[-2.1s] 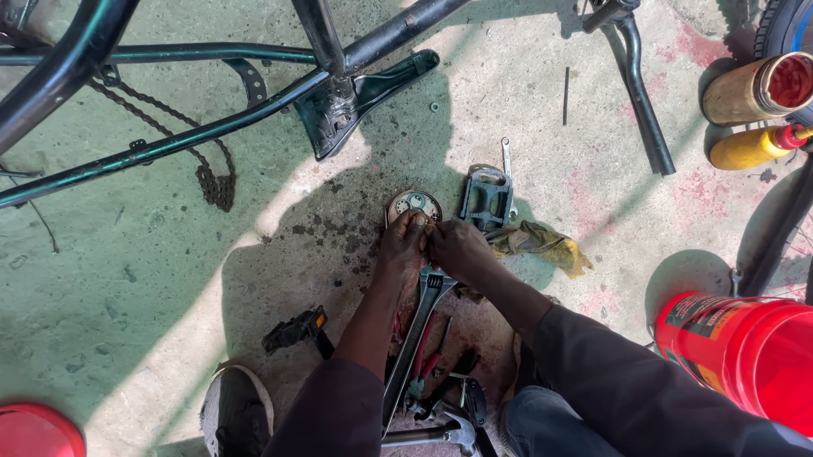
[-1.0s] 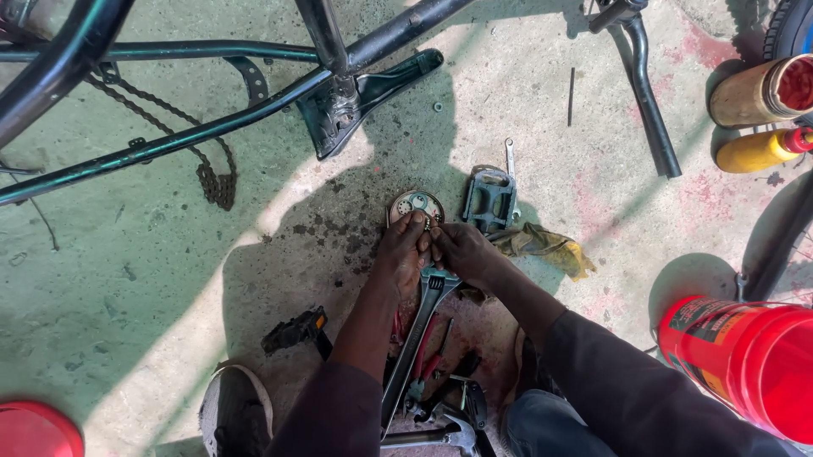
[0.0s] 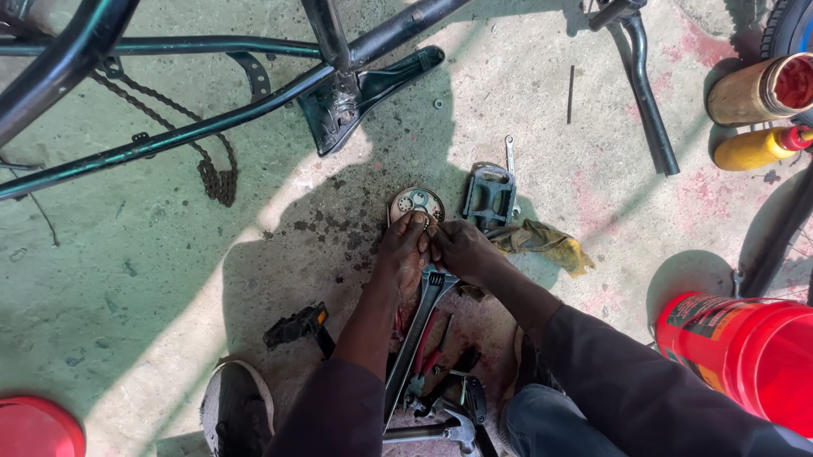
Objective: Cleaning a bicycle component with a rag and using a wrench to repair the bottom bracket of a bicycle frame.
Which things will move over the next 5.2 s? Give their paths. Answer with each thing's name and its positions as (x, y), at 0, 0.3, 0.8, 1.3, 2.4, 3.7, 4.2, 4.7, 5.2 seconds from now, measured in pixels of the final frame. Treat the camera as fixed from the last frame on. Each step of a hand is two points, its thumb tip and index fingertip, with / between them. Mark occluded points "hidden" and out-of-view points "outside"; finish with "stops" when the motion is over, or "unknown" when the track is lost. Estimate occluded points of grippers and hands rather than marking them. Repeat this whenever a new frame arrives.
left hand: (419, 215)/(436, 223) (420, 217)/(436, 225) (409, 212)/(422, 211) (419, 212)/(433, 221) (410, 210)/(428, 222) (410, 208)/(428, 221) (413, 209)/(429, 219) (415, 210)/(433, 222) (417, 211)/(434, 224)
right hand: (433, 225)/(434, 258) (429, 235)/(429, 258) (439, 228)/(434, 236) (437, 221)/(435, 252) stops

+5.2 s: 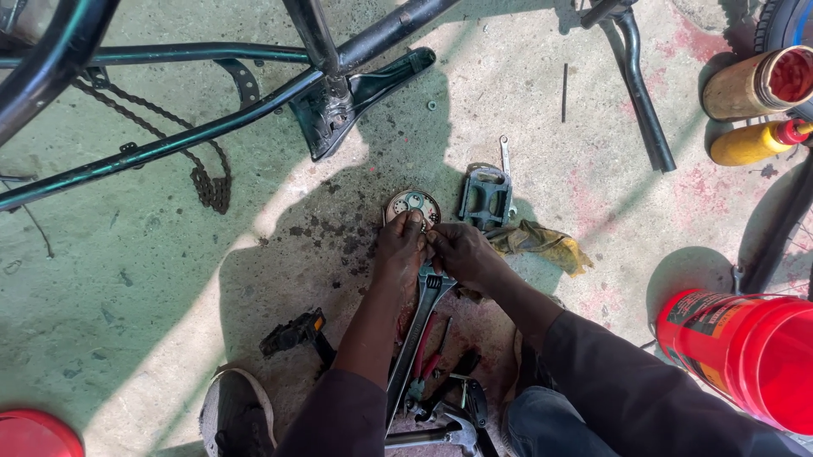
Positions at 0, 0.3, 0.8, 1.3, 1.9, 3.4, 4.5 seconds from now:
right hand: (431, 231)/(427, 258) (432, 236)/(430, 261) (432, 233)/(432, 254) (432, 229)/(437, 259) (434, 227)/(433, 259) (438, 227)/(433, 237) (431, 222)/(435, 260)

